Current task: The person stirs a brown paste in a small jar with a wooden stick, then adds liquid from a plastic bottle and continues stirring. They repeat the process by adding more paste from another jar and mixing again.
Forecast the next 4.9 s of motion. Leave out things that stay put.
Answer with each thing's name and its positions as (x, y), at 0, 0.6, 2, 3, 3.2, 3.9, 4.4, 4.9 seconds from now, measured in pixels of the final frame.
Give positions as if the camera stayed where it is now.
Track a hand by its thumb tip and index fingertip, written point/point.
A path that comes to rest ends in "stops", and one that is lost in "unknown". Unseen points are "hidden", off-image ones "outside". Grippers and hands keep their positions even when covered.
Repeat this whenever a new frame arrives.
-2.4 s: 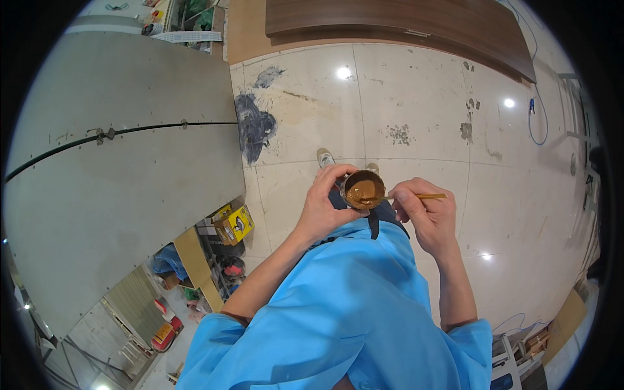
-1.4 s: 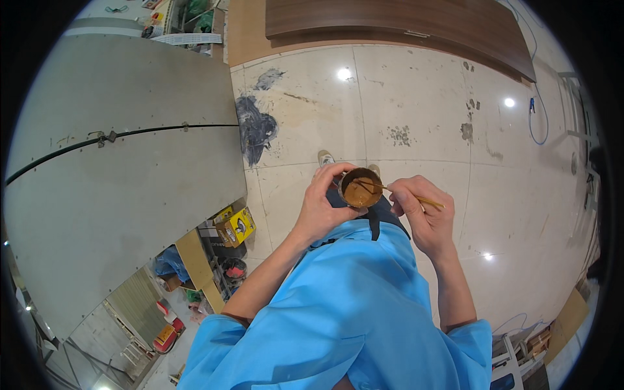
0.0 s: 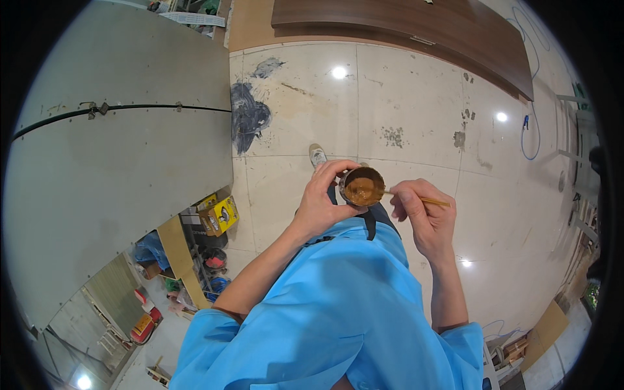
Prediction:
stained jar of brown paste: (362, 186) (359, 185) (330, 202) (317, 285) (312, 289) (307, 283) (308, 282) (313, 283)
long yellow stirring stick: (409, 197) (401, 195) (360, 182) (326, 284) (318, 291) (313, 282) (317, 279) (318, 279)
left hand: (363, 210)/(357, 168) (359, 206)/(355, 167) (345, 214)/(316, 191) (334, 289)/(303, 282) (328, 293)/(297, 288) (323, 286)/(291, 282) (325, 285)/(293, 281) (329, 287)/(297, 282)
right hand: (404, 189)/(391, 193) (395, 188)/(387, 191) (352, 178)/(352, 188) (321, 284)/(323, 281) (311, 291)/(314, 291) (303, 279)/(310, 282) (308, 281)/(316, 282) (311, 280)/(317, 280)

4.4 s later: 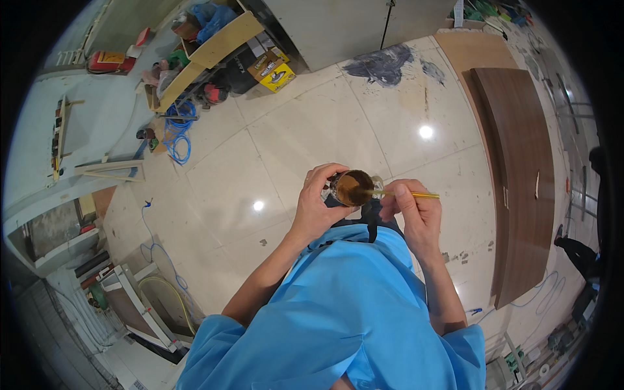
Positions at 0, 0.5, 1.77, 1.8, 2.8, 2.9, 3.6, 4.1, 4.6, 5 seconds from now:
long yellow stirring stick: (400, 193) (398, 194) (400, 204) (399, 205) (394, 200) (402, 197) (393, 210) (395, 211) (400, 208) (401, 211)
right hand: (399, 185)/(384, 194) (400, 187)/(385, 194) (397, 194)/(384, 200) (395, 194)/(382, 201) (397, 191)/(382, 200) (399, 190)/(384, 198) (386, 205)/(377, 204) (389, 204)/(378, 204) (396, 201)/(383, 204) (396, 202)/(383, 206)

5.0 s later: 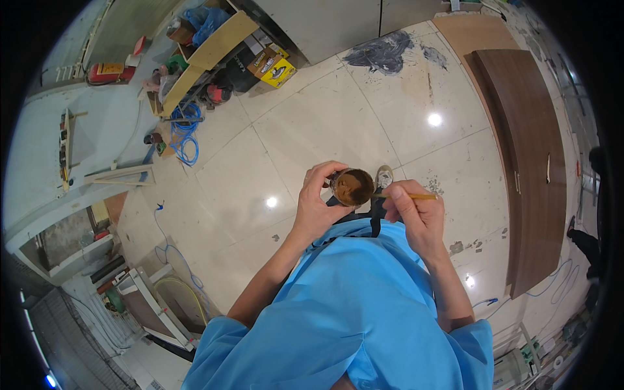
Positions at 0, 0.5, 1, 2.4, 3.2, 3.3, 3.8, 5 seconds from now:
long yellow stirring stick: (401, 196) (404, 197) (397, 195) (398, 193) (394, 206) (401, 199) (409, 195) (413, 198)
right hand: (394, 187)/(383, 192) (395, 190)/(383, 191) (395, 188)/(382, 196) (403, 187)/(387, 193) (383, 202)/(382, 201) (386, 198)/(385, 195) (414, 190)/(399, 189) (412, 193)/(396, 194)

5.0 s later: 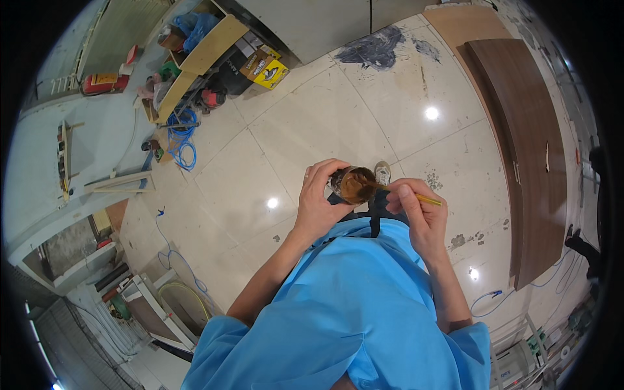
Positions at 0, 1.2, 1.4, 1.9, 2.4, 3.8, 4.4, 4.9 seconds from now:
stained jar of brown paste: (354, 184) (397, 196) (378, 192) (224, 211) (153, 212) (63, 184) (62, 169) (61, 168)
long yellow stirring stick: (405, 193) (449, 210) (420, 206) (207, 217) (120, 210) (53, 183) (54, 170) (53, 171)
left hand: (358, 200)/(348, 166) (384, 210)/(386, 177) (373, 207)/(370, 174) (257, 212)/(232, 193) (179, 202)/(163, 200) (71, 176)/(68, 177) (71, 163)/(66, 162) (69, 164)/(65, 163)
right hand: (403, 187)/(387, 189) (442, 210)/(428, 205) (419, 197)/(404, 198) (247, 183)/(253, 190) (150, 185)/(159, 190) (93, 172)/(94, 169) (78, 169)/(78, 166) (73, 171)/(73, 167)

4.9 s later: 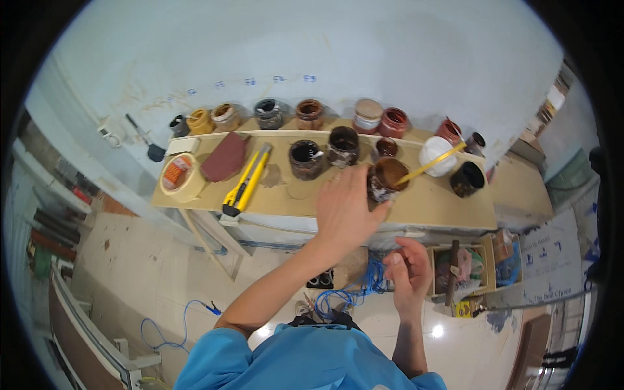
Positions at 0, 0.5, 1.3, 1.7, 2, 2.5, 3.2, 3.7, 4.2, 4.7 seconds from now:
dark jar of black pigment: (306, 159) (305, 160) (350, 198) (371, 210) (376, 213) (369, 201) (369, 172) (350, 182) (349, 183) (359, 176)
thin white-tipped pigment stick: (316, 155) (316, 155) (368, 211) (393, 215) (395, 217) (392, 200) (412, 162) (409, 164) (407, 166) (414, 162)
left hand: (383, 205)/(364, 168) (315, 173)/(285, 147) (346, 216)/(344, 176) (360, 225)/(367, 185) (363, 228)/(372, 189) (369, 218)/(363, 178) (371, 194)/(355, 154) (352, 205)/(339, 165) (351, 205)/(342, 167) (356, 196)/(351, 158)
right hand: (395, 257)/(398, 240) (386, 241)/(390, 219) (374, 223)/(377, 208) (403, 228)/(401, 210) (410, 233)/(403, 215) (413, 200)/(410, 198) (434, 166)/(430, 165) (433, 168)/(432, 162) (428, 177)/(426, 165) (433, 178)/(434, 167)

